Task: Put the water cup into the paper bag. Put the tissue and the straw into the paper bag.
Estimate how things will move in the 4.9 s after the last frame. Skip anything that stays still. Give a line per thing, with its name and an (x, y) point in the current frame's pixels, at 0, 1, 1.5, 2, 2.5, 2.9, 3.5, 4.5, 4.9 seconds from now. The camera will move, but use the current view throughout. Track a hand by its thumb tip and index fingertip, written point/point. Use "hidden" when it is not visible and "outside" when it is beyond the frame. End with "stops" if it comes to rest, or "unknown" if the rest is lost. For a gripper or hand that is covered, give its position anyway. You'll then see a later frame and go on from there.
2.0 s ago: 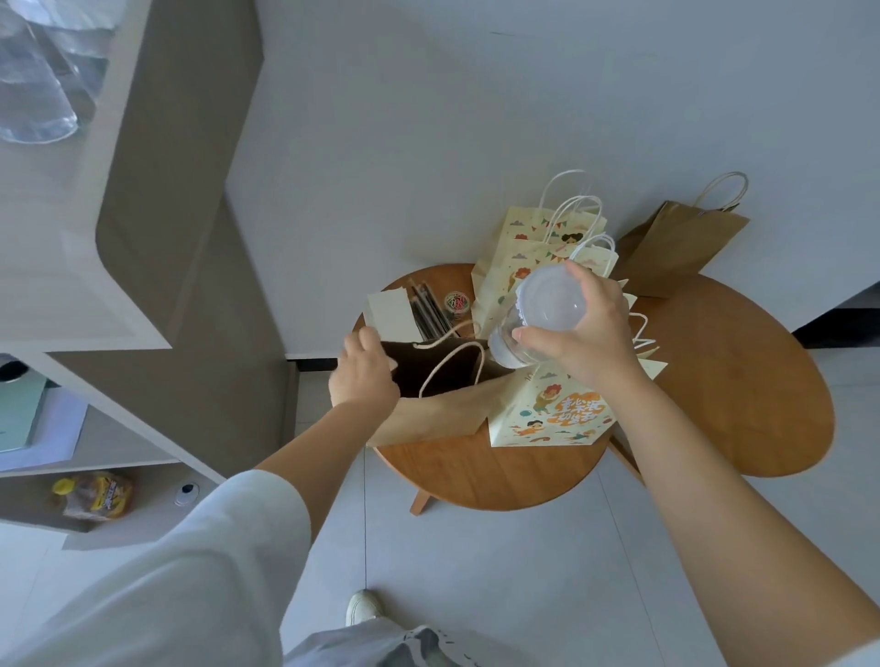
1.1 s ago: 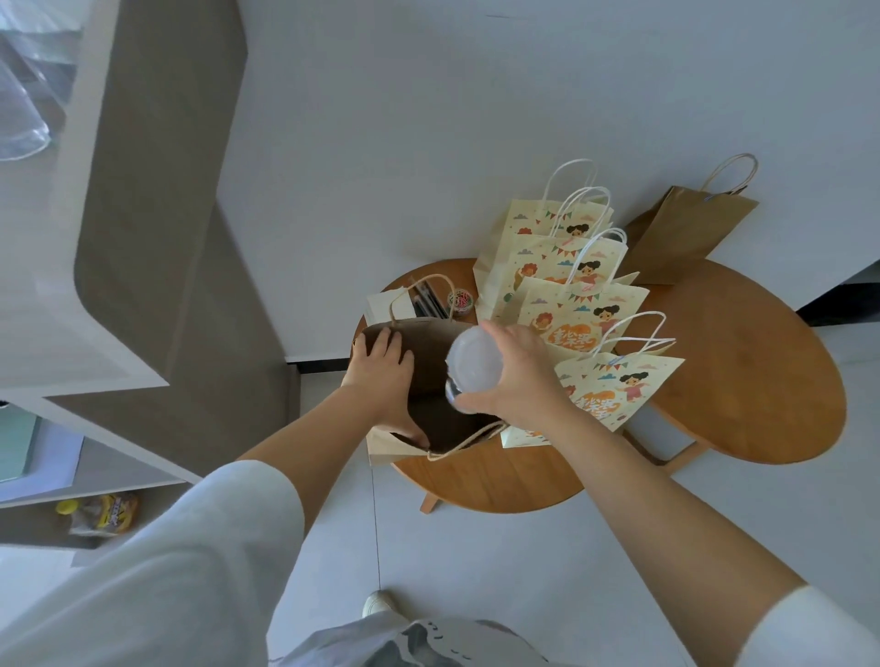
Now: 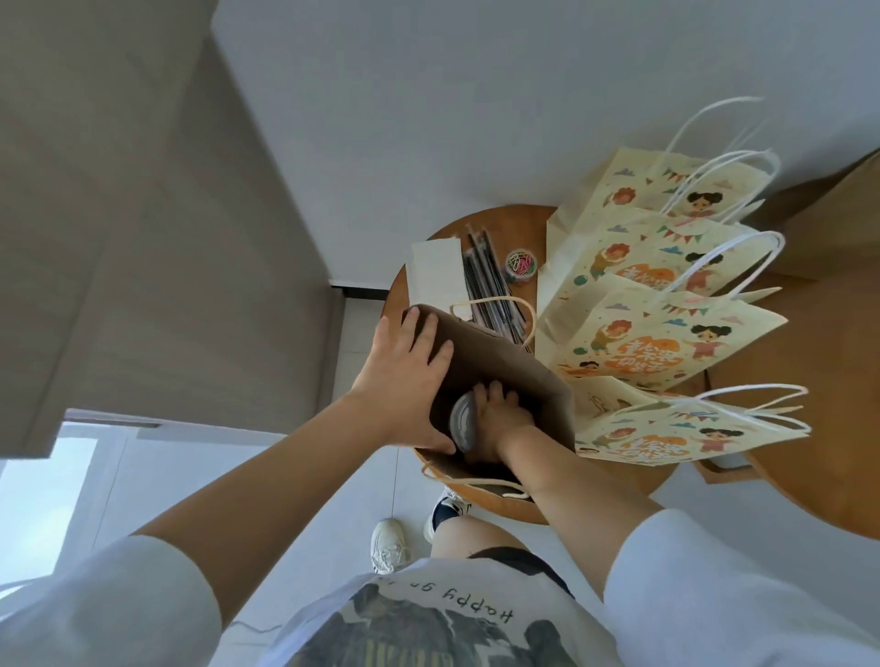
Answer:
clear lidded water cup: (465, 422) (485, 427) stops
brown paper bag: (488, 399) (464, 450) (464, 450) (464, 450) (464, 450) (464, 450) (464, 450) (467, 409) (463, 413)
wrapped black straw: hidden hidden (469, 280) (497, 260) (461, 263) (455, 265) (461, 232) (611, 443) (473, 414)
white tissue: (437, 275) (437, 275) (437, 275) (437, 275) (430, 275) (434, 270) (472, 216) (602, 467) (467, 425)
left hand: (459, 432)/(452, 328) (446, 273)/(444, 282) (467, 284)/(455, 291) (447, 275)/(444, 279) (428, 276)/(407, 268) (435, 272)/(423, 271) (468, 219)/(469, 216) (457, 418)/(461, 387) (395, 409)/(411, 361)
right hand: (462, 455)/(475, 380) (486, 295)/(485, 304) (474, 313)/(474, 310) (477, 299)/(470, 299) (455, 301)/(446, 303) (448, 304)/(445, 306) (462, 265)/(467, 265) (619, 412)/(662, 460) (472, 404)/(480, 384)

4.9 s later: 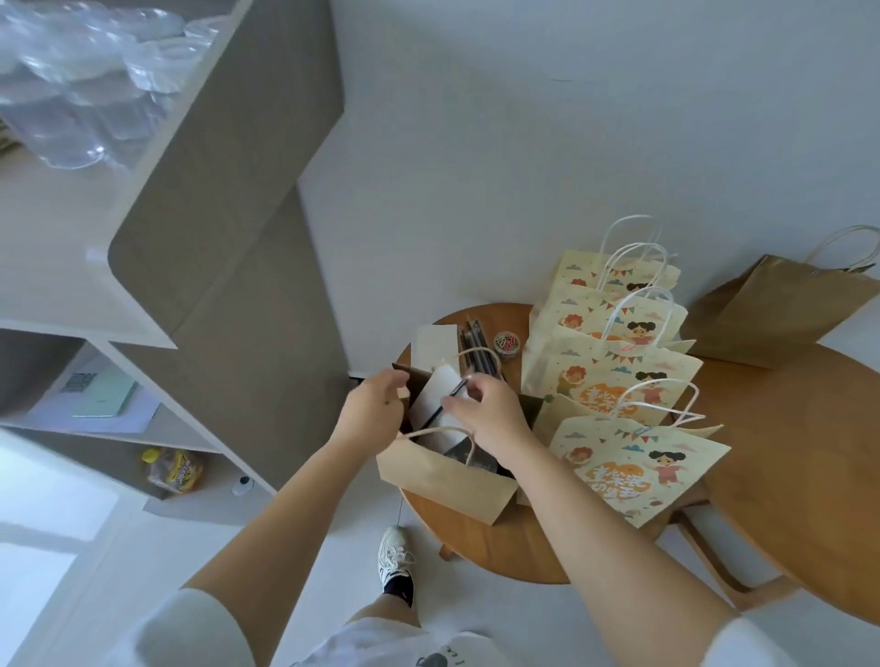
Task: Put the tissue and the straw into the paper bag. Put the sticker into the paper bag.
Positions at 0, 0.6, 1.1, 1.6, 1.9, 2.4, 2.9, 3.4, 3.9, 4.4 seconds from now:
left hand: (386, 400)/(402, 371) (419, 423)/(423, 392) (428, 427)/(424, 387) (446, 408)/(435, 418) (448, 409)/(436, 415) (434, 430)/(426, 417) (415, 384)/(440, 397) (458, 330)/(464, 343) (470, 333)/(475, 342) (471, 334)/(476, 345)
right hand: (443, 392)/(452, 385) (482, 453)/(512, 444) (507, 438)/(505, 426) (487, 484)/(503, 454) (493, 459)/(494, 444) (505, 449)/(511, 437) (511, 406)/(502, 413) (501, 345)/(501, 355) (505, 337)/(502, 347) (503, 342)/(505, 350)

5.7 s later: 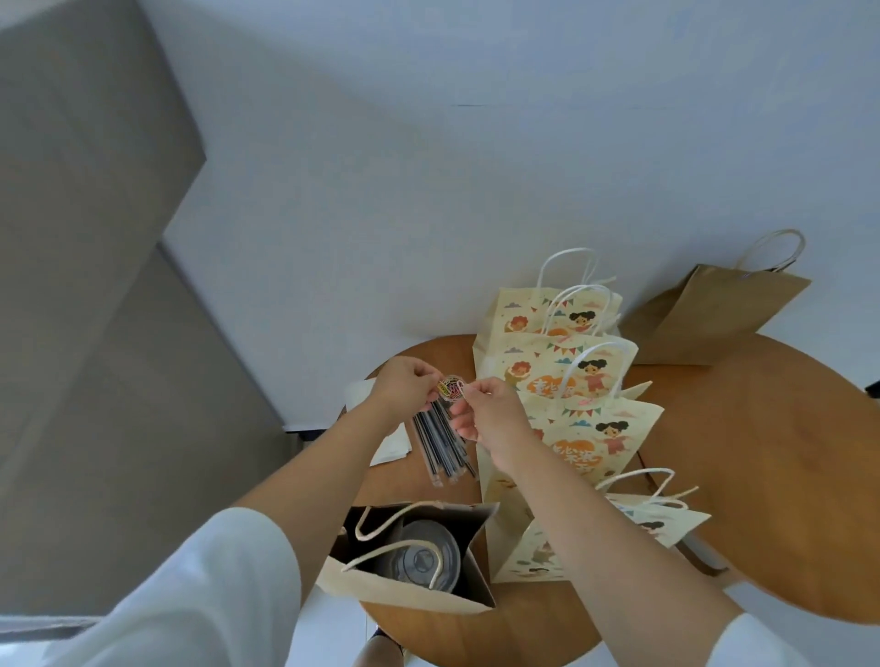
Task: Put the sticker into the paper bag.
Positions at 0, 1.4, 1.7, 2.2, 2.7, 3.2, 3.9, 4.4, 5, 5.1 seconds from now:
brown paper bag: (410, 561) (410, 561) (410, 561) (405, 552) (411, 558) (410, 564) (397, 563) (388, 560) (387, 581) (392, 600)
white paper clip: (457, 386) (448, 420) (449, 493) (453, 560) (428, 611) (412, 574) (394, 530) (390, 540) (386, 551) (394, 559)
left hand: (431, 374)/(442, 383) (403, 426)/(410, 425) (351, 511)/(374, 480) (338, 564)/(389, 508) (402, 536)/(403, 530) (400, 522)/(396, 525) (395, 503)/(382, 522) (397, 512)/(374, 521) (342, 541)/(345, 534) (343, 563)/(347, 552)
right hand: (467, 387)/(458, 389) (463, 416)/(452, 419) (464, 483)/(449, 487) (471, 543)/(453, 553) (438, 603)/(430, 610) (405, 525)/(395, 508) (401, 520)/(405, 538) (420, 556)/(401, 512) (450, 620)/(493, 574) (450, 652)/(499, 589)

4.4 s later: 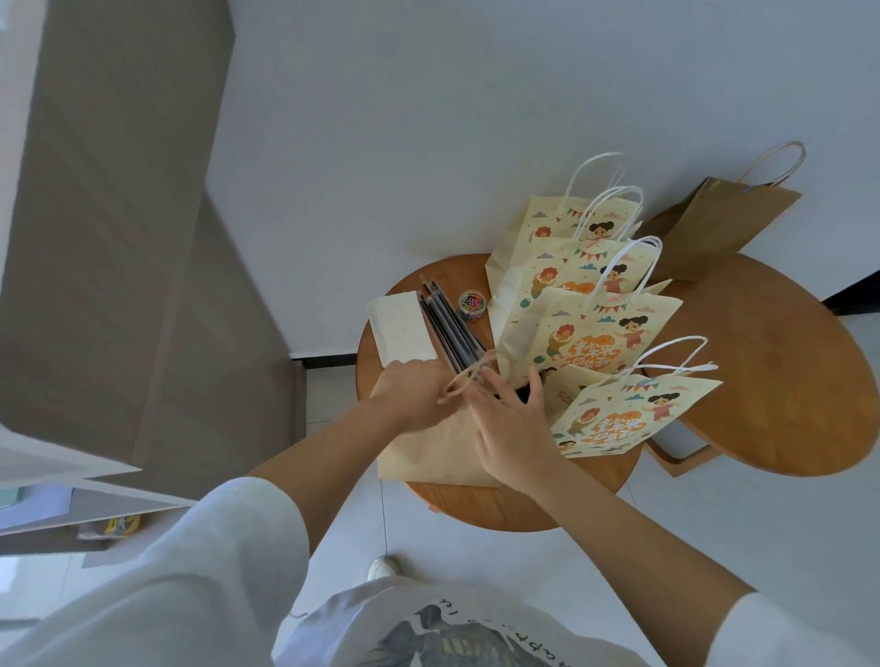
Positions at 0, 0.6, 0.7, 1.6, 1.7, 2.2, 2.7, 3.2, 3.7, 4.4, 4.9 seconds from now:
brown paper bag: (443, 440) (450, 448) (456, 459) (755, 565) (774, 538) (816, 387) (758, 292) (724, 270) (752, 267) (754, 274) (754, 274)
white paper clip: (463, 411) (460, 420) (466, 427) (831, 531) (853, 501) (877, 337) (790, 248) (745, 230) (784, 227) hidden hidden
left hand: (464, 390)/(444, 398) (424, 411)/(418, 411) (432, 425)/(427, 421) (804, 546)/(749, 542) (817, 508)/(770, 507) (842, 339)/(811, 345) (770, 247)/(758, 262) (731, 227)/(719, 242) (750, 235)/(737, 220) (724, 523)/(673, 493) outside
right hand: (484, 426)/(467, 390) (529, 462)/(562, 426) (524, 490)/(556, 445) outside outside outside (849, 253)/(853, 264) (798, 229)/(796, 238) (838, 237)/(833, 226) (794, 464)/(752, 435) outside/(419, 651)

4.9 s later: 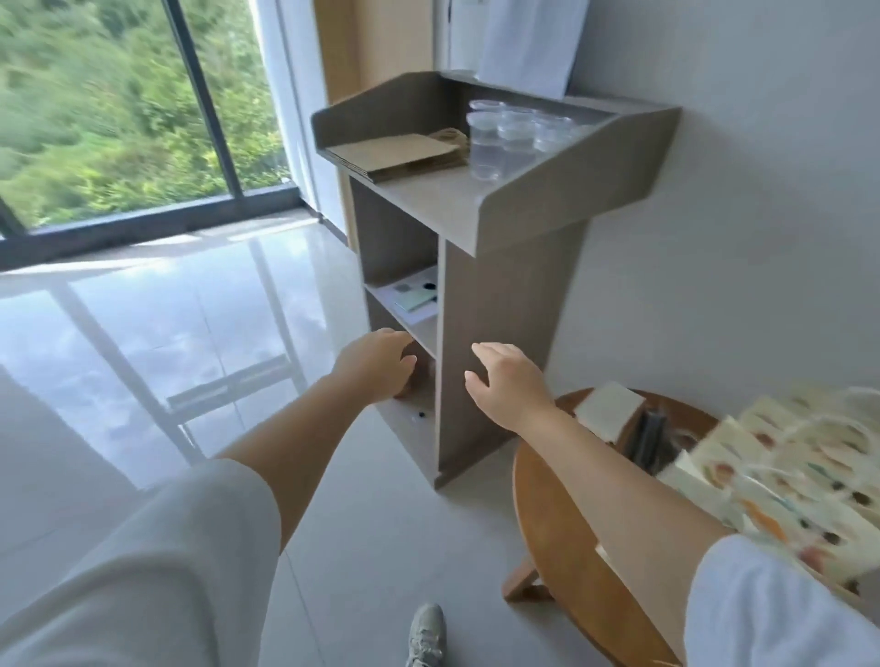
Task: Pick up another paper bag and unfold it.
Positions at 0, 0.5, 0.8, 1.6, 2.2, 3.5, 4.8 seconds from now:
brown paper bag: (392, 151) (392, 151) (392, 151) (383, 141) (383, 131) (405, 272) (526, 357)
left hand: (411, 350)/(410, 340) (364, 205)/(359, 202) (357, 189)/(355, 182) (351, 159)/(346, 171) (358, 121)/(369, 127) (350, 247)/(377, 206) (460, 278)/(460, 291)
right hand: (472, 367)/(477, 342) (384, 222)/(392, 214) (374, 188)/(385, 185) (364, 145)/(375, 159) (372, 109)/(378, 135) (394, 204)/(400, 241) (498, 357)/(510, 368)

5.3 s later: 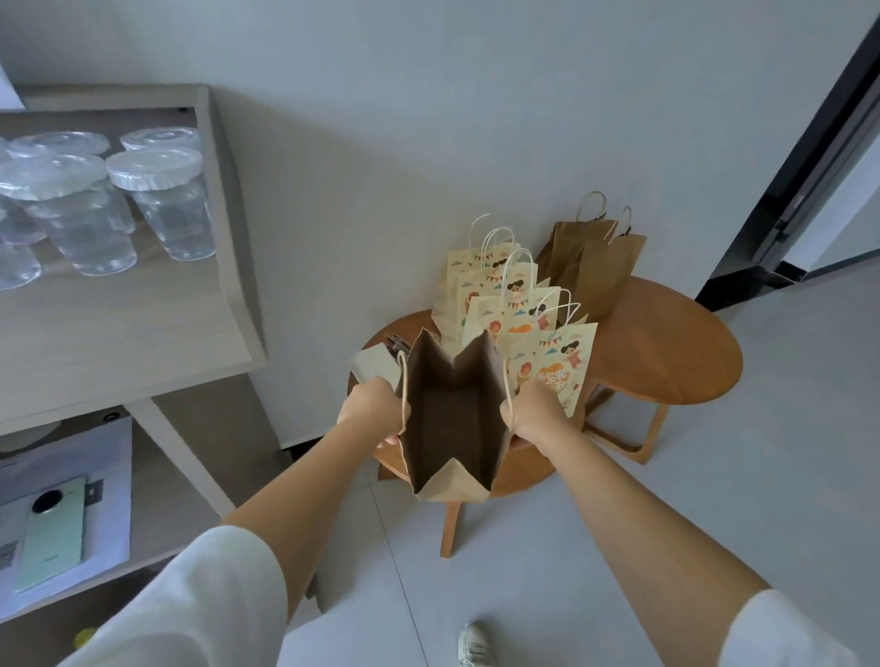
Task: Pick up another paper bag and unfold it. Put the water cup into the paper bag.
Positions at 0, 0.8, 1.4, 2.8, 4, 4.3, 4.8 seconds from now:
brown paper bag: (454, 415) (442, 412) (442, 412) (442, 412) (447, 405) (442, 413) (432, 408)
clear lidded water cup: (171, 204) (171, 204) (167, 199) (180, 359) (503, 353) (504, 296) (448, 364)
left hand: (394, 416)/(394, 415) (404, 334)/(403, 352) (120, 173)/(108, 173) (237, 376)/(186, 357) (453, 387)/(438, 402) (450, 414)/(412, 380) (443, 409)/(405, 357)
right hand: (510, 408)/(510, 407) (465, 308)/(459, 318) (150, 161)/(138, 154) (106, 377)/(123, 304) (495, 349)/(495, 292) (498, 290)/(497, 241) (446, 363)/(426, 323)

